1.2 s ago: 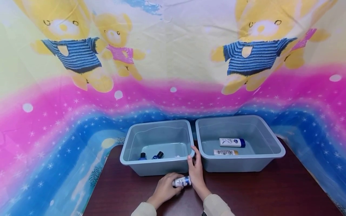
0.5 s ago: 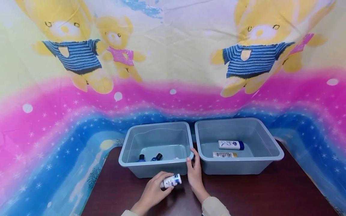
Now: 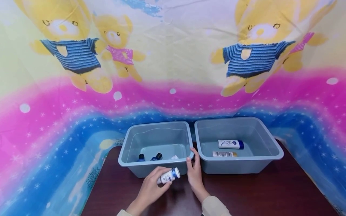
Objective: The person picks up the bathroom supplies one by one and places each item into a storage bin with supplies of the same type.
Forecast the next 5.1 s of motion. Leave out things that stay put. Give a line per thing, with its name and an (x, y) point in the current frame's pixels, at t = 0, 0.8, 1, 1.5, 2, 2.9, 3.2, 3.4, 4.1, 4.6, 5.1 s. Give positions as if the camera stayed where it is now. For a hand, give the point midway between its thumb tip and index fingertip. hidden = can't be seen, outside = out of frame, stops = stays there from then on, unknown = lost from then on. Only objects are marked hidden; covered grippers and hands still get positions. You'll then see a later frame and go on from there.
small white bottle with blue label: (169, 176) (165, 161) (165, 160) (165, 157) (164, 154) (163, 146) (165, 145) (165, 146) (167, 144) (168, 144) (170, 144)
left hand: (174, 177) (170, 163) (169, 162) (169, 159) (168, 154) (167, 148) (168, 147) (169, 147) (171, 145) stops

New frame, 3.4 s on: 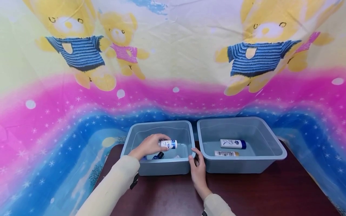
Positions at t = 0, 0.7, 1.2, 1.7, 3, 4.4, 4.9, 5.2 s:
small white bottle with blue label: (168, 145) (170, 143) (171, 142) (173, 143) (179, 143) (176, 152) stops
left hand: (171, 146) (173, 144) (175, 143) (176, 143) (182, 143) (185, 139) (183, 139) (181, 139)

